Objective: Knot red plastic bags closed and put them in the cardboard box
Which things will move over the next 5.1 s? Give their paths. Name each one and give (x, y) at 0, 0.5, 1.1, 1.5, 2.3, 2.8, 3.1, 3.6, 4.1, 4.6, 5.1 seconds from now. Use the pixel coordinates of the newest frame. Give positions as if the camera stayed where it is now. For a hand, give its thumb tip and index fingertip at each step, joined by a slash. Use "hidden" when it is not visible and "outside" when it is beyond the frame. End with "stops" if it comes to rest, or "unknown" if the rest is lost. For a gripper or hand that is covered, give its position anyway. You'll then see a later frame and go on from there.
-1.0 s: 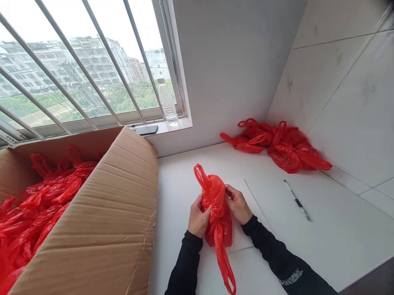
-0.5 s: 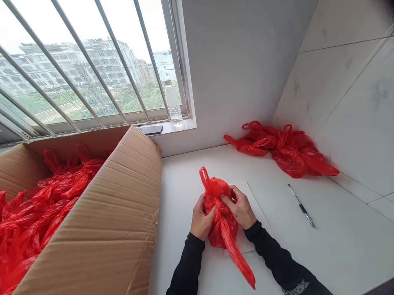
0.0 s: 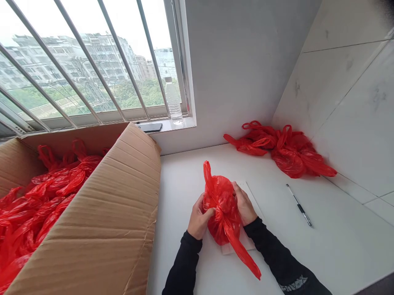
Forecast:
knotted red plastic bag: (222, 209) (220, 212) (221, 197) (222, 200) (220, 202) (219, 206) (223, 206) (221, 210) (222, 211) (219, 205) (207, 199)
left hand: (217, 208)/(216, 192) (217, 204)/(215, 195) (221, 211)/(215, 190) (220, 206)/(219, 197) (215, 203)/(216, 197) (216, 204)/(214, 194) (210, 199)/(216, 193) (210, 201)/(207, 193) (216, 203)/(214, 198) (211, 199)/(211, 192) (195, 194)/(193, 186)
right hand: (233, 185)/(223, 184) (227, 189)/(221, 184) (228, 188)/(226, 188) (227, 189)/(223, 188) (226, 189)/(224, 186) (223, 194)/(220, 187) (225, 191)/(222, 189) (223, 195)/(221, 191) (224, 192)/(222, 190) (223, 193)/(219, 187) (216, 202)/(213, 198)

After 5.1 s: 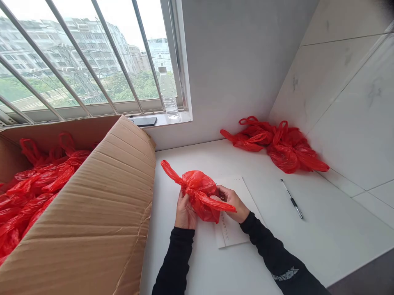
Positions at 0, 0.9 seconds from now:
knotted red plastic bag: (202, 195) (212, 190)
left hand: (190, 190)/(188, 182) (206, 196)/(202, 179)
right hand: (211, 197)/(208, 194) (222, 183)/(217, 183)

